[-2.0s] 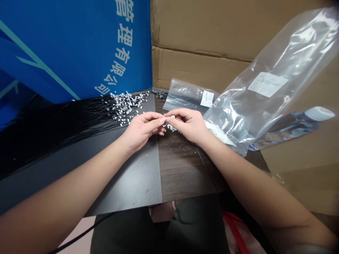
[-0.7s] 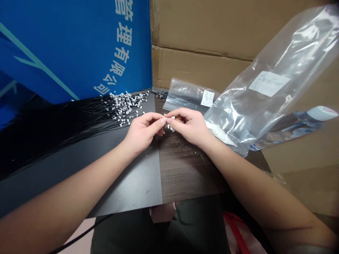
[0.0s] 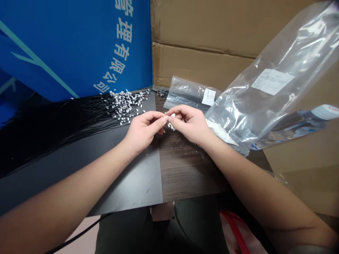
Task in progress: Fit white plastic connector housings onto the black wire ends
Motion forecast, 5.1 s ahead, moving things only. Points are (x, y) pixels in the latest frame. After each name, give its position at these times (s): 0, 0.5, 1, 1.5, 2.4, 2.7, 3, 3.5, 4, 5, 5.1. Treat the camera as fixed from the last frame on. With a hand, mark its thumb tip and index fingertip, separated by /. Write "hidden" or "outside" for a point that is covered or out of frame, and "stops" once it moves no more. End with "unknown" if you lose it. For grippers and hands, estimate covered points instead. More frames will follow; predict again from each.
left hand: (171, 120)/(168, 120) (172, 120)/(169, 121) (171, 119)/(171, 121) (169, 117)/(167, 123) stops

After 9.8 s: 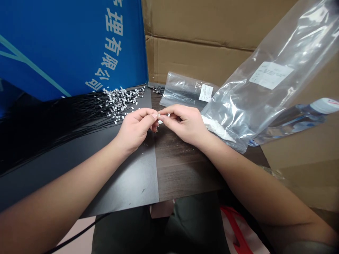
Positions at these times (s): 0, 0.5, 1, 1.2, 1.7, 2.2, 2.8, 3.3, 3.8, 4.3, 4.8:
left hand: (159, 116)/(159, 121) (160, 116)/(160, 119) (164, 117)/(161, 121) (164, 118)/(161, 121) stops
right hand: (159, 117)/(158, 118) (159, 117)/(158, 117) (158, 120)/(161, 120) (159, 120)/(161, 120) (159, 122)/(162, 123) (157, 121)/(162, 122) (156, 122)/(164, 121) (157, 121)/(164, 119) stops

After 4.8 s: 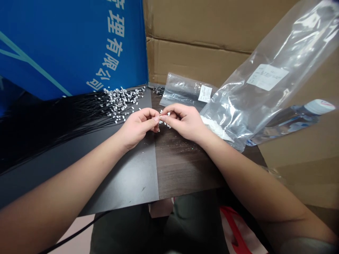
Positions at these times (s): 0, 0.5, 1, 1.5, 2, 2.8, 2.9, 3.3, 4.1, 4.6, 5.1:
small white connector housing: (159, 117) (160, 117) (160, 117) (160, 117) (160, 117) (160, 118) (160, 118) (159, 116) (157, 112) (149, 105) (155, 109)
left hand: (166, 119)/(159, 120) (165, 119)/(160, 120) (164, 119)/(160, 121) (165, 119)/(160, 121) (164, 118)/(159, 120) (164, 120)/(159, 122) (164, 119)/(159, 121) (162, 118)/(158, 119) (160, 115)/(156, 117) (152, 108)/(149, 111) (157, 112)/(154, 114)
right hand: (160, 118)/(162, 118) (162, 117)/(164, 118) (161, 118)/(164, 118) (161, 118)/(164, 118) (160, 119)/(164, 118) (160, 119)/(164, 118) (159, 119)/(164, 117) (165, 106)/(169, 111) (162, 113)/(164, 115) stops

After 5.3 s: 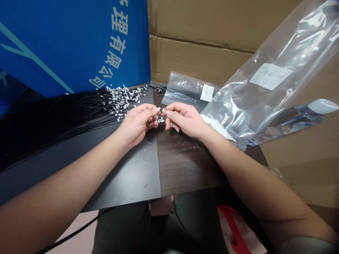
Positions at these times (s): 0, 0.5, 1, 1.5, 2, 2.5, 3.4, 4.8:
small white connector housing: (159, 109) (160, 110) (162, 113) stops
left hand: (161, 111)/(157, 113) (162, 112)/(158, 114) (164, 115)/(161, 117) (165, 116)/(161, 118) (169, 115)/(161, 120) (169, 115)/(161, 120) (166, 116)/(160, 119) (165, 114)/(159, 118)

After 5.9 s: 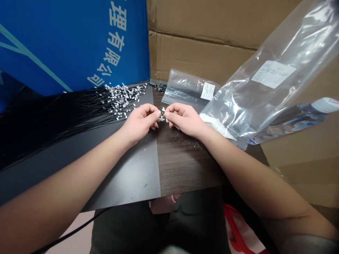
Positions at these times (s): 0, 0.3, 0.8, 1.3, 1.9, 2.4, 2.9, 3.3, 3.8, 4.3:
right hand: (162, 114)/(166, 117) (164, 116)/(166, 119) (165, 118)/(167, 120) (165, 121)/(166, 122) (164, 120)/(166, 121) (165, 120)/(166, 121) stops

